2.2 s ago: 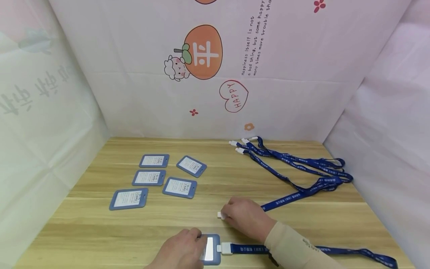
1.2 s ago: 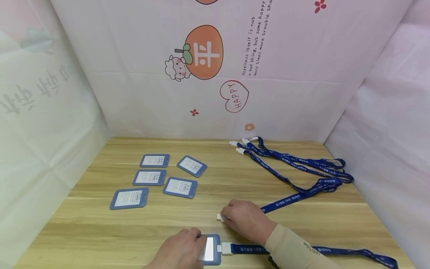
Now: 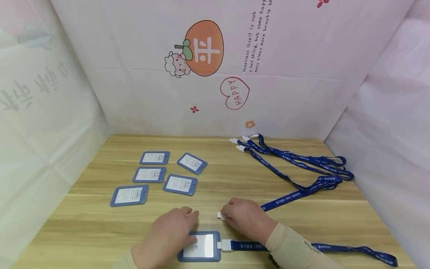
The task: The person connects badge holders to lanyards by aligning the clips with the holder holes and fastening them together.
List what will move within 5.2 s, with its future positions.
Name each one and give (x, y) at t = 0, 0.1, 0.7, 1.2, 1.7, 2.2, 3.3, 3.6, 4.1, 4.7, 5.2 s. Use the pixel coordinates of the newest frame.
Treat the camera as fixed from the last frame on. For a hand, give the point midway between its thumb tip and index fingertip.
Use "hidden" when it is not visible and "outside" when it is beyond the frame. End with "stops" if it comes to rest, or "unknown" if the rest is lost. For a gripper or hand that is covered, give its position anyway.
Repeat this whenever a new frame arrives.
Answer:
blue badge holder: (181, 185) (181, 185) (181, 185) (184, 186) (186, 189) (190, 195) (200, 208) (201, 210) (203, 213) (204, 215) (205, 216)
left hand: (202, 228) (198, 219) (185, 185) (187, 182) (190, 188) (194, 194) (203, 208) (204, 210) (206, 214) (207, 216) (208, 217)

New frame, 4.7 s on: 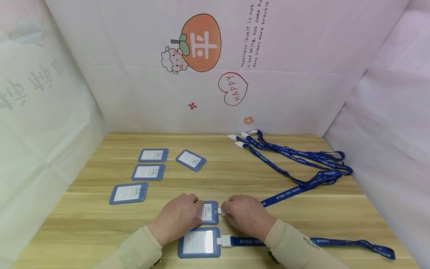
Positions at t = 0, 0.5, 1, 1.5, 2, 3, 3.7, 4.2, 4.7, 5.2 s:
blue badge holder: (204, 212) (204, 213) (205, 212) (205, 213) (205, 213) (205, 213) (206, 214) (206, 218) (206, 221) (207, 223)
left hand: (206, 213) (207, 214) (208, 214) (208, 215) (208, 216) (208, 216) (209, 216) (210, 220) (210, 223) (211, 225)
right hand: (227, 215) (228, 215) (228, 215) (228, 215) (228, 215) (226, 213) (226, 214) (229, 218) (229, 221) (230, 224)

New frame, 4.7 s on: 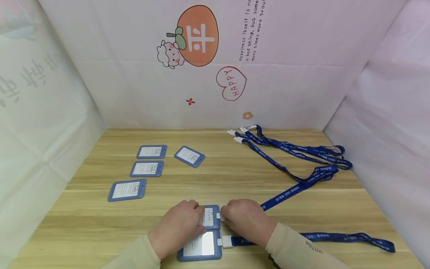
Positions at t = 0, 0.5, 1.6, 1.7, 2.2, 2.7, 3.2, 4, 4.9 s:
blue lanyard with white clip: (292, 191) (292, 192) (293, 196) (294, 196) (298, 197) (307, 198) (296, 206) (307, 207) (310, 218)
left hand: (209, 220) (209, 222) (211, 229) stops
right hand: (228, 218) (229, 220) (245, 223) (248, 223) (261, 221) (278, 216) (296, 213) (320, 212) (348, 220)

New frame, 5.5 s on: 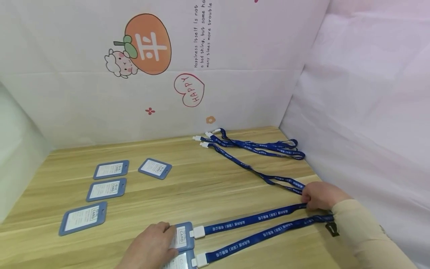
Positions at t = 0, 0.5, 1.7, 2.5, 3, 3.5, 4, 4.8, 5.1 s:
blue lanyard with white clip: (275, 213) (274, 214) (273, 214) (245, 222) stops
blue lanyard with white clip: (249, 167) (249, 167) (249, 167) (249, 167) (249, 167) (249, 167) (249, 167) (249, 167) (261, 176)
right hand: (311, 206) (314, 203) (312, 202) (279, 187) (252, 178) (231, 170) (219, 156) (212, 146) (210, 145)

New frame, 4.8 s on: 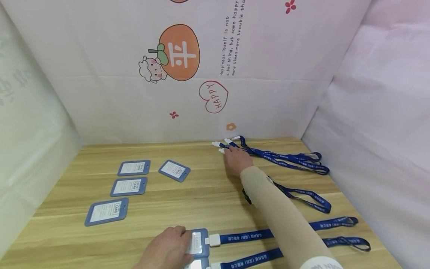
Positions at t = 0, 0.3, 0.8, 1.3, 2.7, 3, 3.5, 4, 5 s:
right hand: (231, 152) (229, 152) (229, 155) (228, 153) (228, 163) (228, 168) (227, 170) (225, 176) (223, 187)

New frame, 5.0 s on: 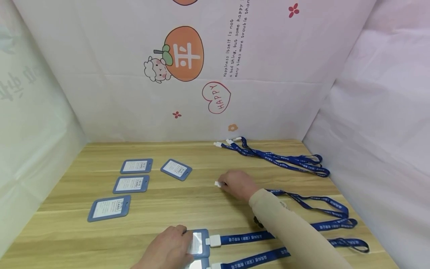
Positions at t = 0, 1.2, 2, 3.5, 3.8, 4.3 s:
blue lanyard with white clip: (286, 194) (285, 197) (284, 201) (282, 206) stops
left hand: (196, 249) (197, 249) (196, 249) (196, 246) (189, 240) (162, 222)
right hand: (224, 186) (221, 202) (220, 209) (214, 216) stops

